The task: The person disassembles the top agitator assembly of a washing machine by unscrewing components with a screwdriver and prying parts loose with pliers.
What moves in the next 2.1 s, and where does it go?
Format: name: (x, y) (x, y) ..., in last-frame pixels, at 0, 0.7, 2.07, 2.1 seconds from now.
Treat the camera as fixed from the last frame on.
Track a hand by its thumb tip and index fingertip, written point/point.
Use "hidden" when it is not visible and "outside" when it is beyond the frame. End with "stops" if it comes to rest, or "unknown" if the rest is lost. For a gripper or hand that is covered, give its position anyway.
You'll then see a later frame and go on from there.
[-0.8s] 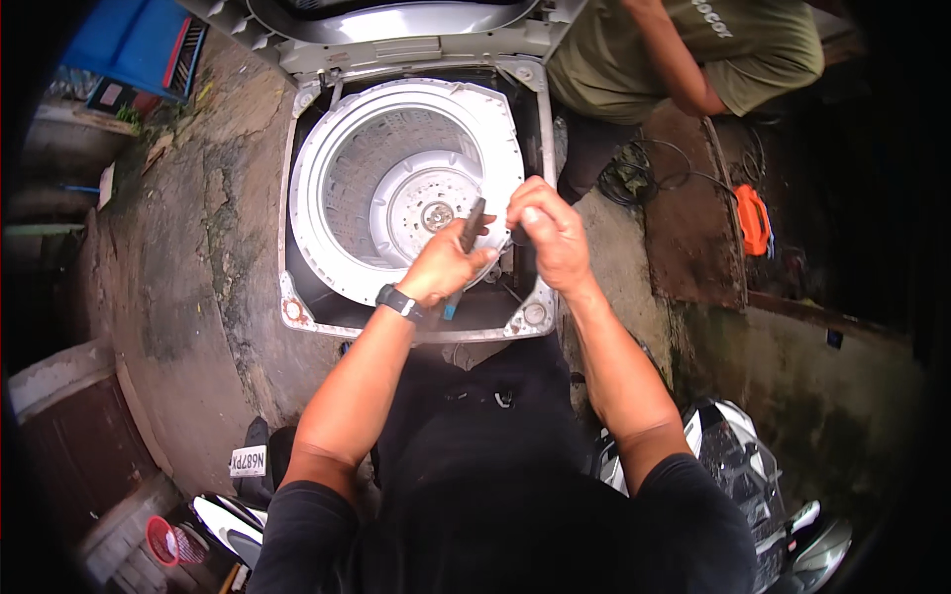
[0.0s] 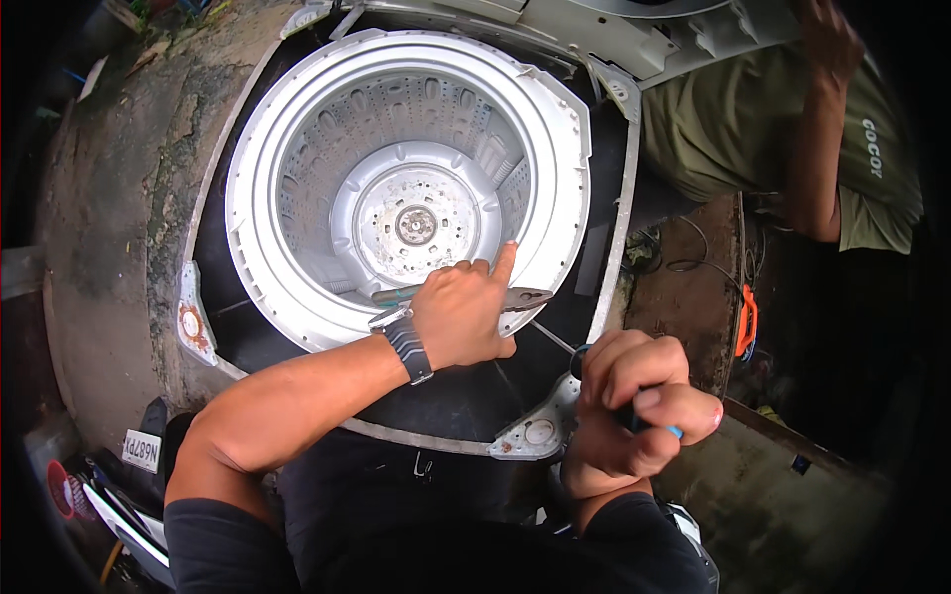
blue and black screwdriver: (588, 365) (609, 356) (589, 357) (587, 356)
right hand: (666, 465)/(641, 406) (713, 449)/(693, 396) (717, 431)/(656, 414) (722, 418)/(666, 396)

